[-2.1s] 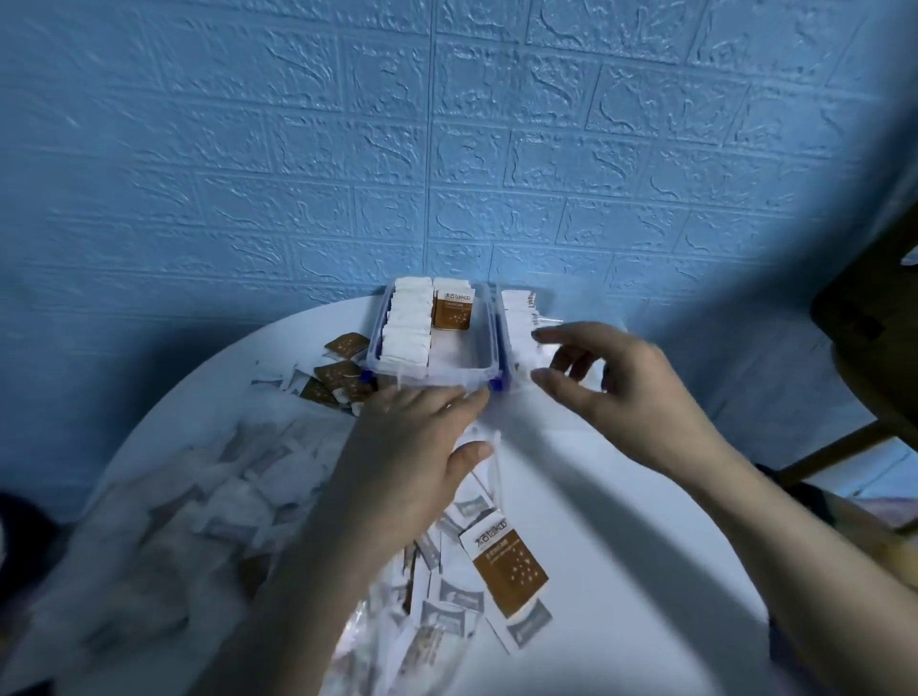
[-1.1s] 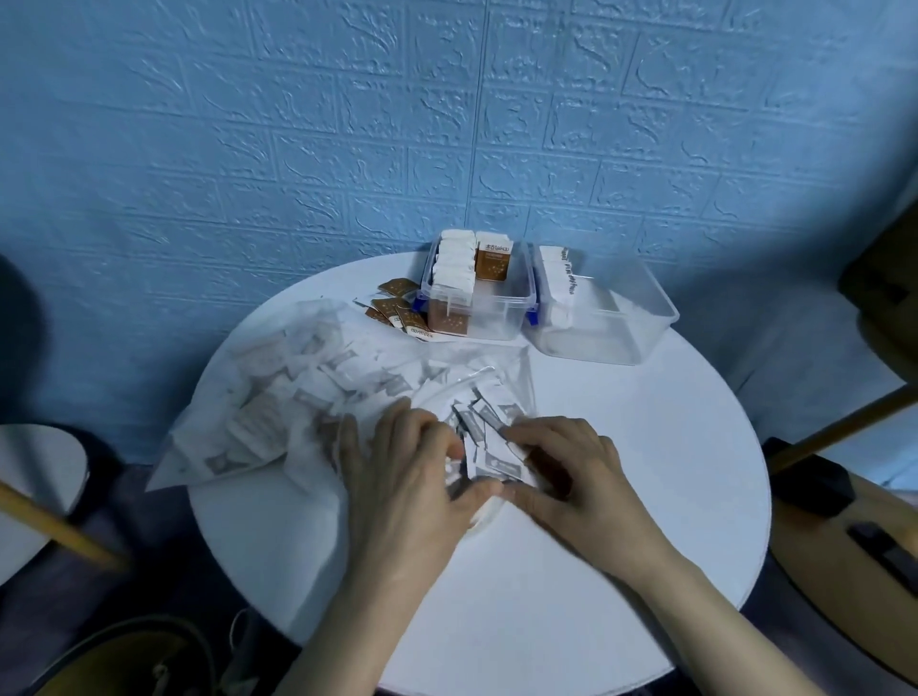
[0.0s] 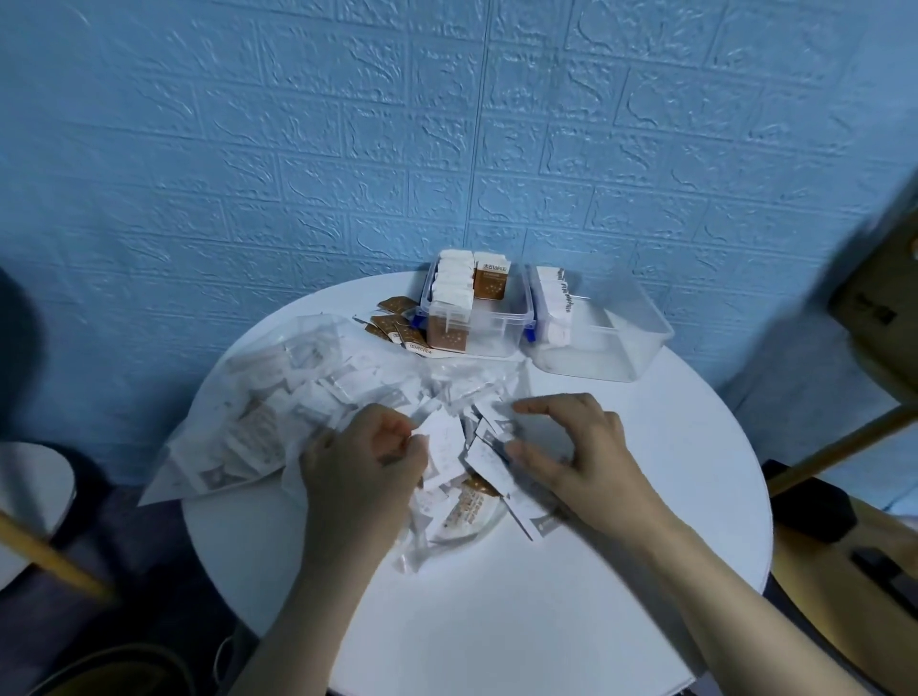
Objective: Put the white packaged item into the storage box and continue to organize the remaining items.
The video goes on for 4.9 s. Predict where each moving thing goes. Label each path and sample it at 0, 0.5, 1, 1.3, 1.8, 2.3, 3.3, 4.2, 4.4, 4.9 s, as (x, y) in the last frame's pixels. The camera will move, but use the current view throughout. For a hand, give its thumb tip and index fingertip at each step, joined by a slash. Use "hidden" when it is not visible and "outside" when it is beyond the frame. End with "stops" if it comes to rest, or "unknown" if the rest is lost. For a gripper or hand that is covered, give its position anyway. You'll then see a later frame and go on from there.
stack of white sachets: (440, 442) (422, 432) (453, 464) (451, 469) (466, 480) (513, 523) (486, 542) (494, 544) stops
left hand: (424, 429)/(418, 436) (412, 433)/(404, 396) (446, 475)/(451, 420) (446, 492)/(442, 408) (455, 486)/(463, 443) (489, 526)/(485, 487) (500, 568)/(490, 519) (503, 566)/(498, 499) stops
right hand: (502, 440)/(507, 406) (505, 455)/(490, 427) (531, 540)/(520, 475) (519, 547)/(504, 472) (549, 514)/(546, 488) (535, 548)/(573, 558) (536, 521)/(547, 490) (518, 502)/(554, 475) (527, 498)/(554, 484) (524, 479)/(494, 444)

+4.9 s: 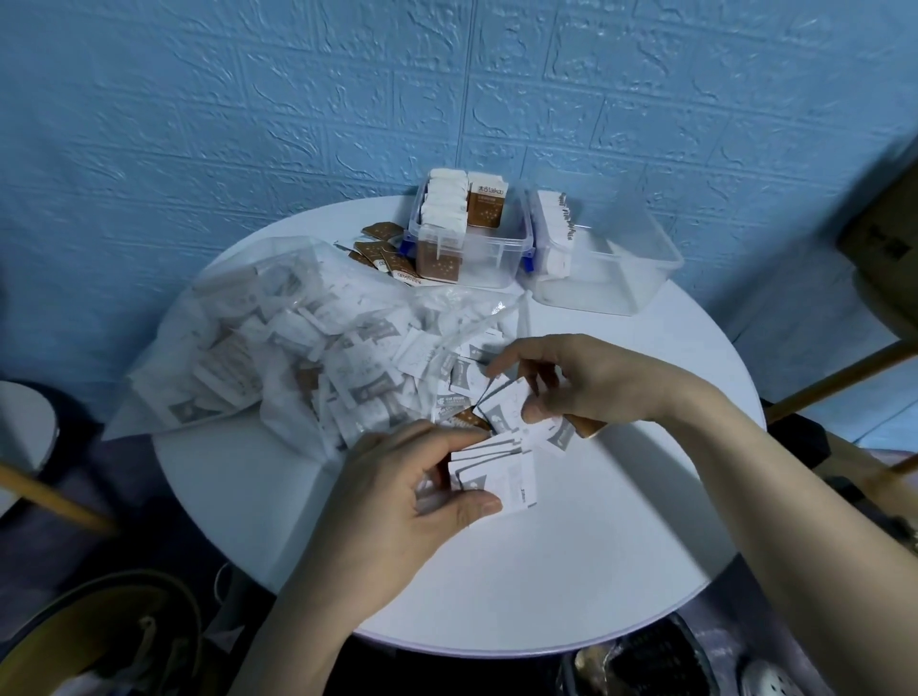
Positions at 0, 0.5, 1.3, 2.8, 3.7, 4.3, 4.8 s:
stack of white sachets: (492, 472) (491, 472) (489, 480) (487, 479) (500, 480) (511, 491) (526, 481)
left hand: (501, 500)/(488, 431) (504, 500)/(491, 438) (513, 506)/(494, 440) (500, 496)/(491, 438) (522, 525)/(502, 423) (533, 528)/(512, 450) (532, 532)/(514, 427)
right hand: (521, 412)/(490, 377) (606, 401)/(618, 388) (566, 412)/(579, 406) (563, 437)/(621, 426) (543, 491)/(532, 436) (521, 523)/(521, 480) (524, 516)/(528, 476)

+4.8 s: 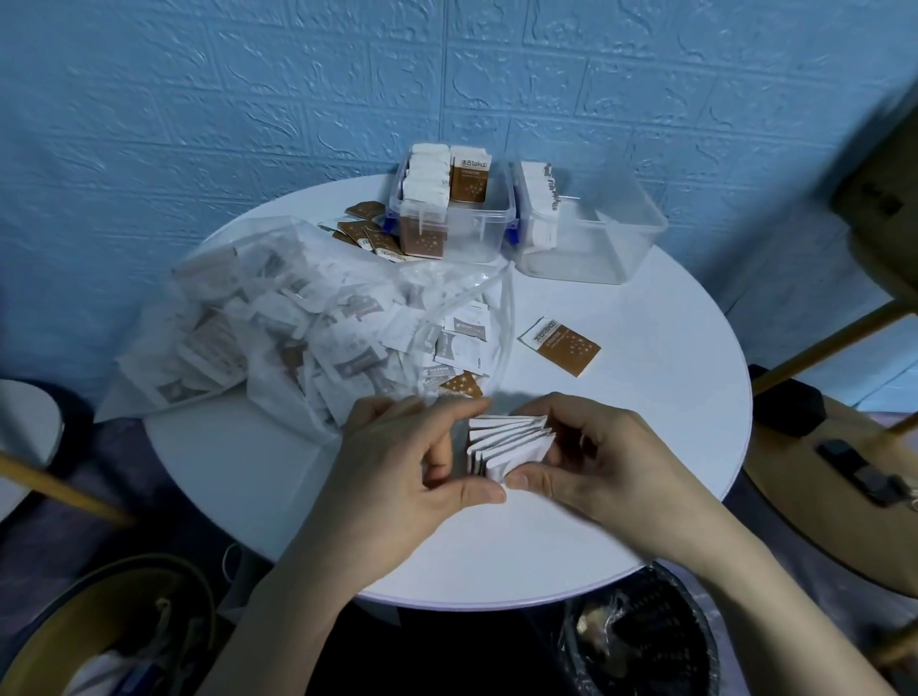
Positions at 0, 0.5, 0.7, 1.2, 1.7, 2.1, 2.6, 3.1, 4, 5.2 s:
stack of white sachets: (506, 443) (512, 446) (514, 447) (520, 436) (556, 302) (584, 229) (583, 171) (544, 229) (543, 238) (536, 238)
left hand: (511, 490)/(493, 392) (509, 485)/(494, 409) (517, 484)/(500, 407) (524, 477)/(505, 409) (546, 336)/(542, 213) (573, 253)/(559, 144) (512, 249)/(479, 211) (498, 250)/(476, 219) (489, 259)/(477, 217) (488, 260)/(478, 218)
right hand: (505, 478)/(510, 440) (503, 481)/(508, 433) (508, 475)/(509, 432) (510, 470)/(501, 404) (546, 318)/(535, 268) (566, 250)/(558, 195) (574, 192)/(572, 157) (547, 241)/(539, 222) (555, 241)/(553, 213) (526, 253)/(536, 178)

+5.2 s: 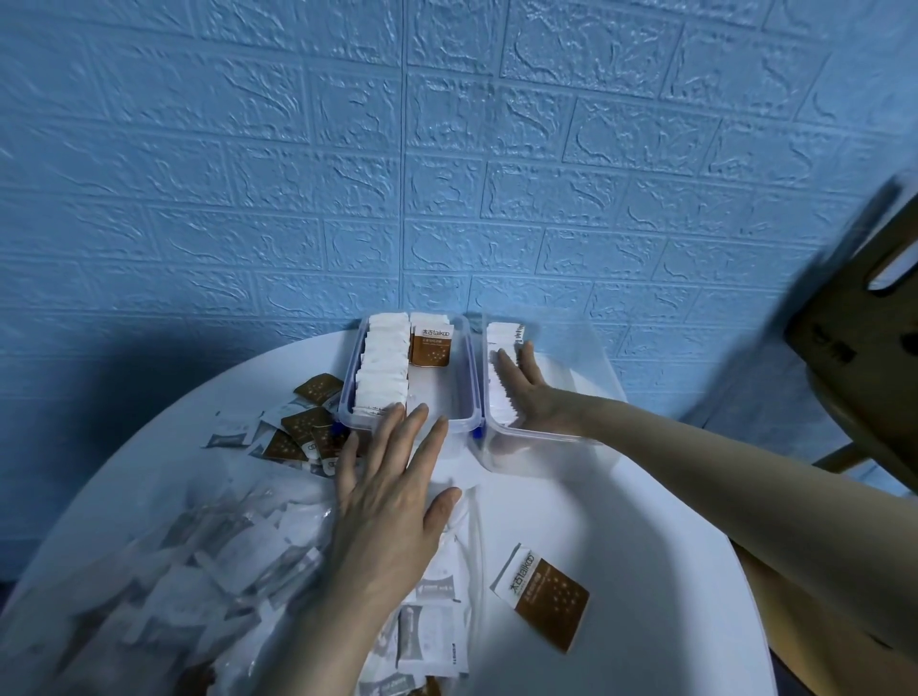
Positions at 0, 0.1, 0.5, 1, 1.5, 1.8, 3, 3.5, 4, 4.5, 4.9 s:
left hand: (452, 485)/(440, 424) (451, 486)/(440, 423) (451, 487)/(440, 425) (450, 488)/(441, 424) (450, 489)/(441, 424) (452, 482)/(437, 409) (386, 690)/(335, 620) outside outside outside outside
right hand: (495, 437)/(501, 349) (498, 437)/(499, 351) (498, 451)/(499, 341) (498, 450)/(505, 336) (501, 439)/(511, 351) (506, 443)/(524, 339) outside/(420, 644) outside outside/(534, 695) outside outside

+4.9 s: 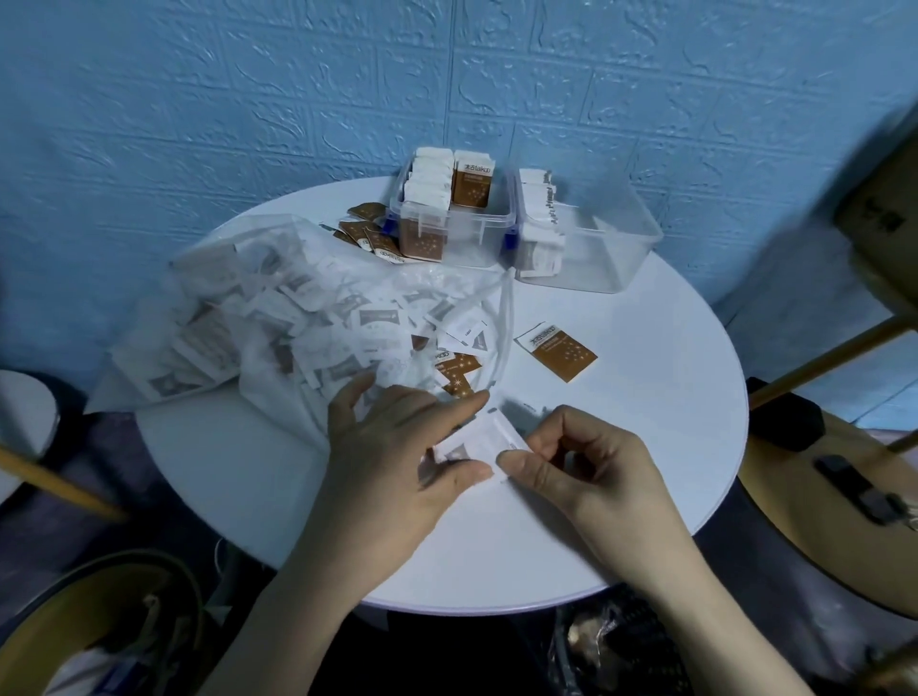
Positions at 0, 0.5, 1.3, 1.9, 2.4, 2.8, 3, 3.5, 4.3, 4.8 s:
stack of white sachets: (480, 448) (490, 439) (465, 467) (445, 475) (496, 444) (485, 438) (488, 440) (484, 434) (491, 457) (485, 430)
left hand: (495, 463)/(484, 400) (488, 453)/(498, 402) (462, 484)/(462, 436) (438, 484)/(452, 441) (483, 476)/(469, 375) (490, 461)/(472, 415) (490, 463)/(470, 437) (486, 456)/(476, 418) (496, 469)/(485, 441) (486, 452)/(473, 416)
right hand: (498, 459)/(527, 475) (509, 427)/(527, 396) (508, 426)/(505, 423) (445, 400)/(467, 406) (525, 432)/(549, 435) (510, 378)/(504, 380) (468, 335)/(464, 319) (476, 369)/(460, 313) (525, 375)/(539, 376) (564, 391)/(570, 397)

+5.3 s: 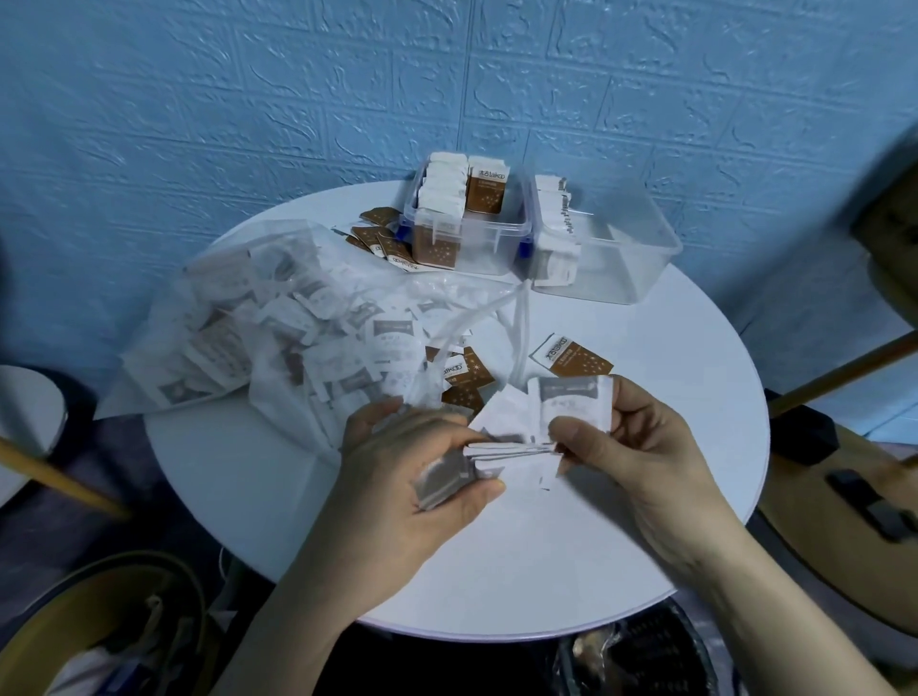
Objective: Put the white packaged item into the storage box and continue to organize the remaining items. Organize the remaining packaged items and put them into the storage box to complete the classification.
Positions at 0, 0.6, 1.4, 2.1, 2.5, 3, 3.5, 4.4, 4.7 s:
stack of white sachets: (506, 462) (498, 439) (511, 455) (513, 457) (515, 466) (530, 437) (602, 334) (598, 206) (584, 224)
left hand: (509, 480)/(494, 443) (492, 466)/(484, 410) (497, 481)/(487, 388) (518, 499)/(501, 411) (517, 502)/(501, 435) (534, 462)/(505, 434) (582, 389)/(583, 277) (524, 271)/(508, 229) (520, 271)/(508, 229)
right hand: (564, 430)/(556, 427) (567, 450)/(555, 417) (559, 425)/(515, 436) (514, 488)/(505, 443) (504, 490)/(500, 449) (514, 467)/(518, 425) (579, 362)/(581, 343) (591, 220)/(596, 211) (577, 244)/(590, 234)

